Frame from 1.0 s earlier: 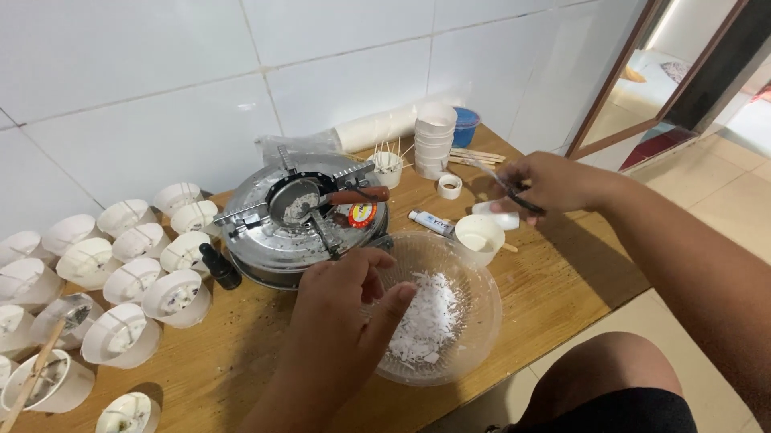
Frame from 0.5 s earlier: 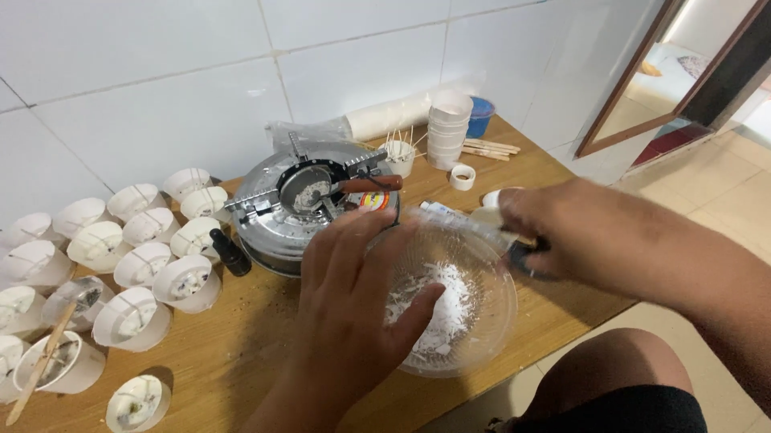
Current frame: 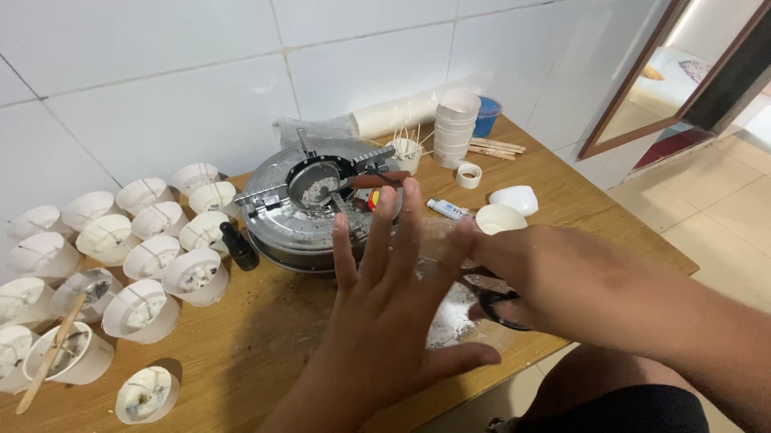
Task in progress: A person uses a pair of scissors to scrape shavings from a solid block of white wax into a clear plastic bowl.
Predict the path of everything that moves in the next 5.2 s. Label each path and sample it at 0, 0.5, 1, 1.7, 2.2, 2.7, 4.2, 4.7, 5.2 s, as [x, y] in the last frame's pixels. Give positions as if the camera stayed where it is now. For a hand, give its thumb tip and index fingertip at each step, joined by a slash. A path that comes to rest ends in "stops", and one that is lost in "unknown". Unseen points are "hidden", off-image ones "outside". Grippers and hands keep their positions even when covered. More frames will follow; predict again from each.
black-handled scissors: [463, 279] [485, 282] [477, 225] [385, 233] [462, 259] [452, 249] [448, 259] [415, 247] [417, 243]
left hand: [506, 359]/[470, 224] [455, 285]/[442, 233] [459, 295]/[425, 211] [392, 247]/[400, 235] [438, 278]/[431, 254] [422, 278]/[406, 253] [449, 316]/[393, 273] [433, 299]/[360, 267] [444, 295]/[359, 263]
right hand: [494, 310]/[470, 274] [495, 319]/[459, 254] [471, 275]/[503, 235] [413, 346]/[388, 239] [481, 223]/[461, 251] [481, 214]/[456, 234] [516, 273]/[465, 195] [515, 298]/[469, 211] [516, 288]/[472, 211]

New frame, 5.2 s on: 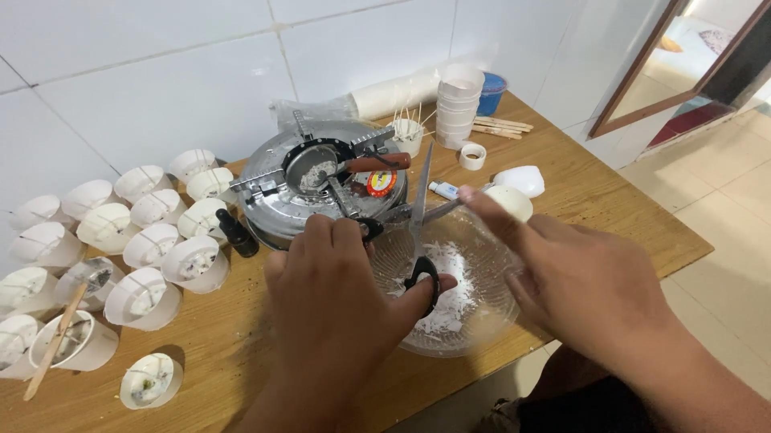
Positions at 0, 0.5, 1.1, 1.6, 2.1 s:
black-handled scissors: [414, 229] [407, 204] [413, 217] [431, 253] [386, 223]
left hand: [443, 280]/[356, 249] [412, 246]/[354, 226] [389, 224]/[386, 293] [418, 290]/[386, 340] [384, 274]/[425, 309]
right hand: [518, 273]/[472, 193] [524, 231]/[477, 213] [484, 263]/[489, 176] [488, 252]/[464, 161] [457, 264]/[493, 267]

